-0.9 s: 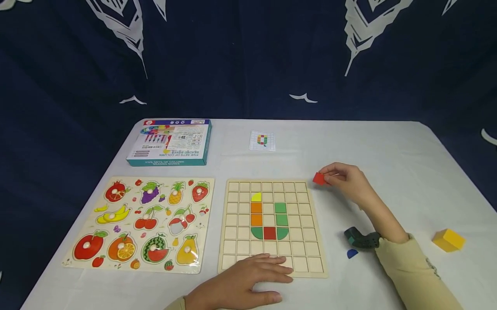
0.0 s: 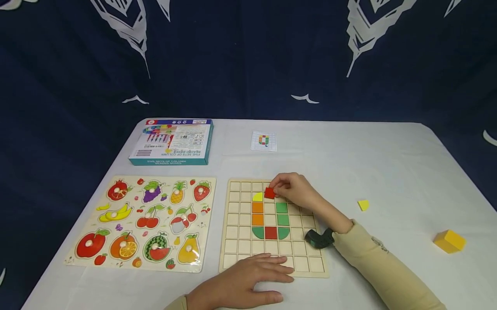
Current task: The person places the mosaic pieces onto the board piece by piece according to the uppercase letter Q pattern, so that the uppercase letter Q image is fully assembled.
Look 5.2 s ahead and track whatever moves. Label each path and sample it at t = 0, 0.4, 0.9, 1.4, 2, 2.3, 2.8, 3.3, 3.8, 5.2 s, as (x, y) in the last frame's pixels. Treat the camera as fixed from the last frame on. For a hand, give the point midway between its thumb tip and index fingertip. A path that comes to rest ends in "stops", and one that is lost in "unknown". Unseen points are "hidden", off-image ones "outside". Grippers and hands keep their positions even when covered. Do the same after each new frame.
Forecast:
yellow quarter-circle mosaic piece: (363, 205) (363, 205) (363, 205) (363, 205) (363, 205) (366, 204) (366, 205) (363, 203) (309, 189) (281, 197)
right hand: (278, 190) (276, 193) (296, 187) (360, 187) (371, 203) (370, 206) (369, 207) (364, 202) (313, 186) (293, 191)

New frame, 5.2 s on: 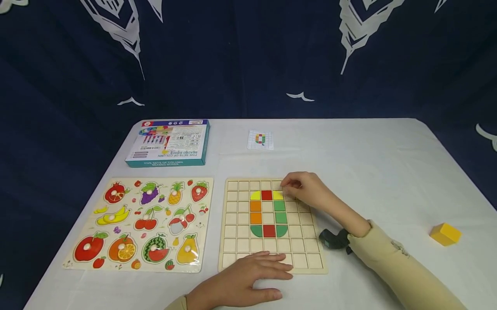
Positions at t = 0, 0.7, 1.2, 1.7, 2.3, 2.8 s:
blue semicircle mosaic piece: (351, 250) (351, 250) (349, 248) (328, 228) (290, 238) hidden
right hand: (290, 189) (358, 242) (353, 250) (332, 227) (296, 238) unknown

